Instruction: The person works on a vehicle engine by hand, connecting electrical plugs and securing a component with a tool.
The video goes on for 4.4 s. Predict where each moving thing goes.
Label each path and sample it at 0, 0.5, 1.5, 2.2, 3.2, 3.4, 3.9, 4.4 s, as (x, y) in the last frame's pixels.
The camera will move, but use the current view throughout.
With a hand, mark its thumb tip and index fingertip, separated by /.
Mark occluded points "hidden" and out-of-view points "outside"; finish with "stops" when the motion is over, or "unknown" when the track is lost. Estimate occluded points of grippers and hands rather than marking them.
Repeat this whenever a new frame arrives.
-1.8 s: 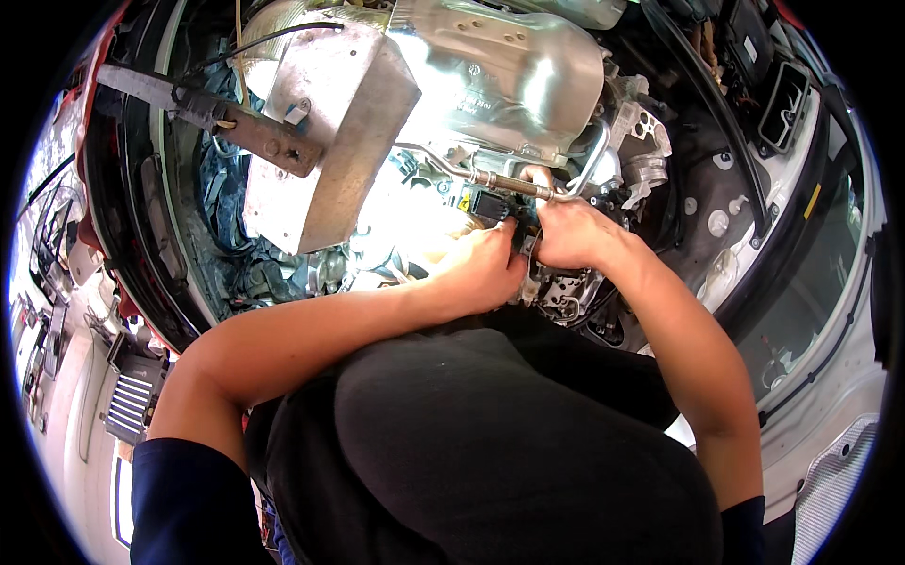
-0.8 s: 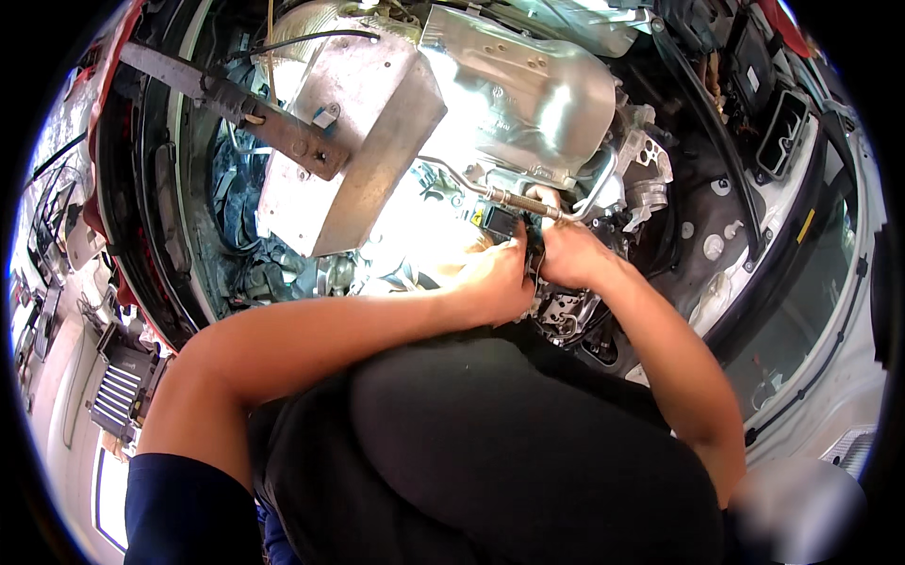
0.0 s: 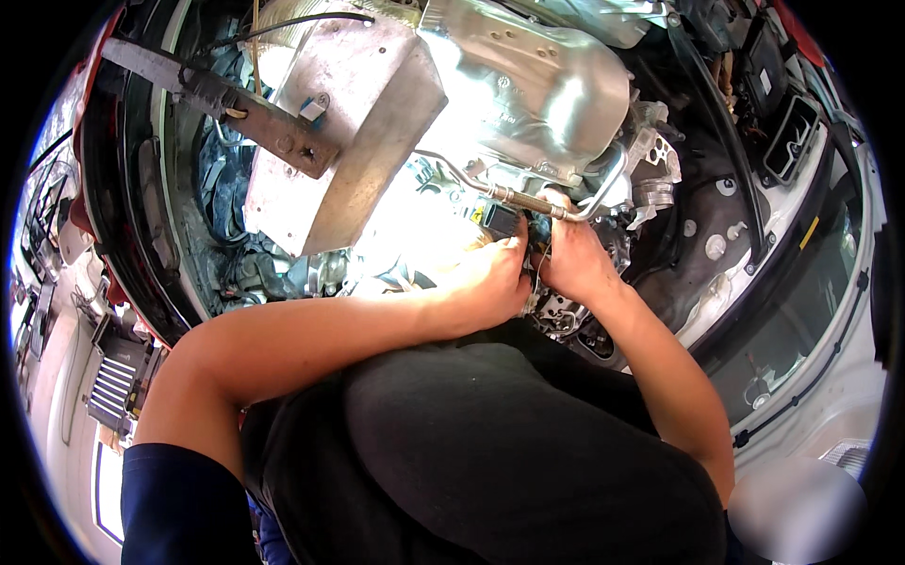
left hand: (521, 277)/(510, 219) (520, 283)/(511, 218) (527, 271)/(515, 215) (517, 272)/(507, 247) (515, 267)/(507, 238) (514, 278)/(509, 221) (512, 288)/(509, 248) (489, 269)/(492, 253)
right hand: (538, 250)/(543, 195) (540, 247)/(542, 201) (541, 257)/(543, 240) (536, 261)/(532, 243) (534, 245)/(537, 232) (538, 251)/(543, 240) (526, 253)/(529, 243) (528, 248)/(527, 226)

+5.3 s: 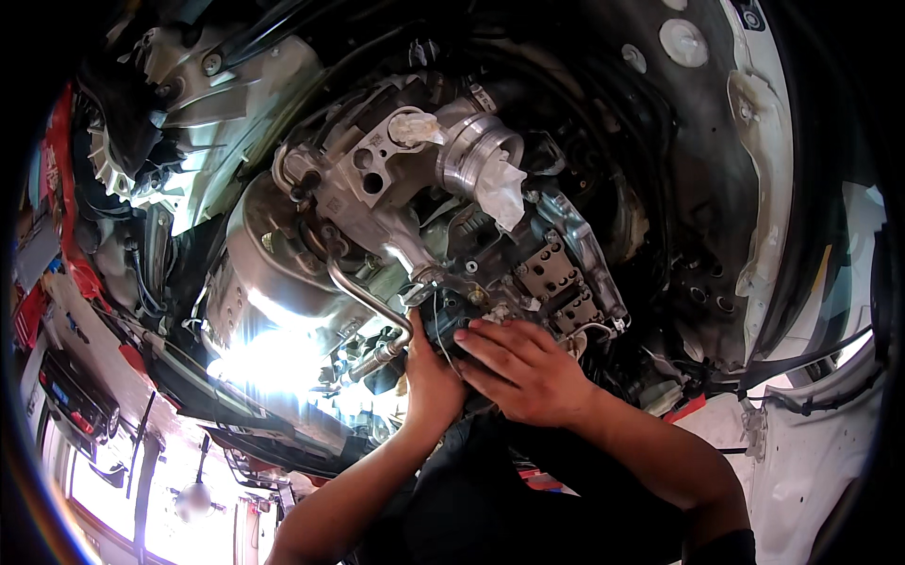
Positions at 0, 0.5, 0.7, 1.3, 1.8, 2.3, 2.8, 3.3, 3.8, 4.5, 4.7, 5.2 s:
metal work lamp with long arm: (269, 403) (269, 403) (269, 403) (269, 403) (263, 396) (211, 112) (398, 116) (464, 132) stops
left hand: (460, 348)/(409, 303) (464, 360)/(411, 313) (453, 379)/(416, 326) (387, 447)/(375, 424) (220, 423)/(213, 420) (107, 324)/(91, 312) (120, 242)/(104, 222) (238, 143)/(237, 83) (288, 253)/(270, 207) (475, 348)/(436, 293) (463, 341)/(439, 290) (463, 316)/(440, 281)
right hand: (493, 378)/(469, 363) (494, 303)/(473, 265) (492, 308)/(471, 264) (496, 356)/(461, 330) (502, 387)/(494, 382) (484, 408)/(497, 414) (477, 412)/(482, 406) (472, 398)/(485, 360) (473, 372)/(489, 328) (459, 353)/(477, 323) (471, 352)/(484, 339) (511, 314)/(503, 294)

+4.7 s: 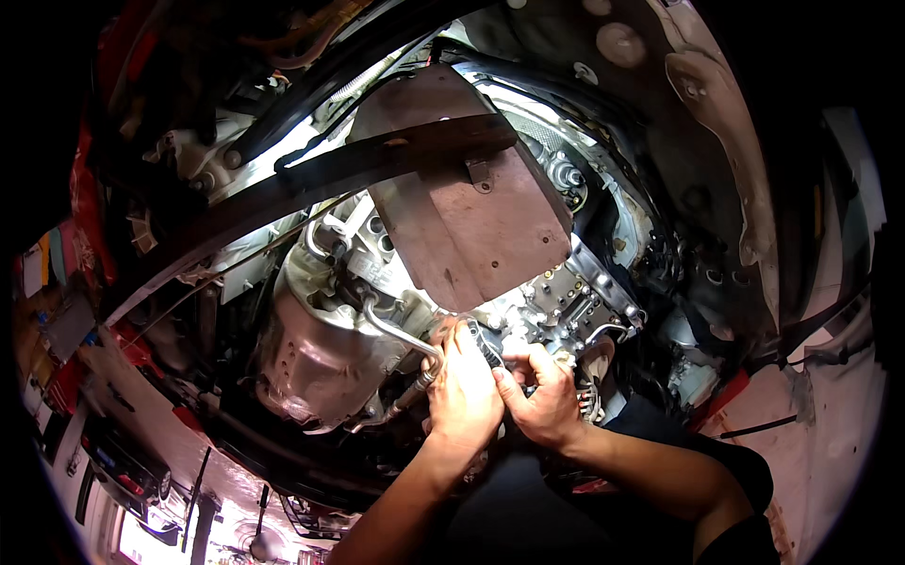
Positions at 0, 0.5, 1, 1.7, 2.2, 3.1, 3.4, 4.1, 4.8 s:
left hand: (494, 364)/(465, 322) (492, 343)/(466, 315) (496, 358)/(460, 317) (491, 363)/(462, 323) (498, 369)/(462, 318) (496, 366)/(465, 313) (494, 369)/(463, 322) (488, 387)/(473, 361) (474, 423)/(462, 388)
right hand: (500, 371)/(511, 359) (530, 332)/(519, 316) (505, 341)/(464, 321) (502, 333)/(472, 312) (503, 332)/(476, 313) (512, 329)/(523, 321) (518, 331)/(501, 311) (499, 407)/(498, 379) (509, 428)/(500, 412)

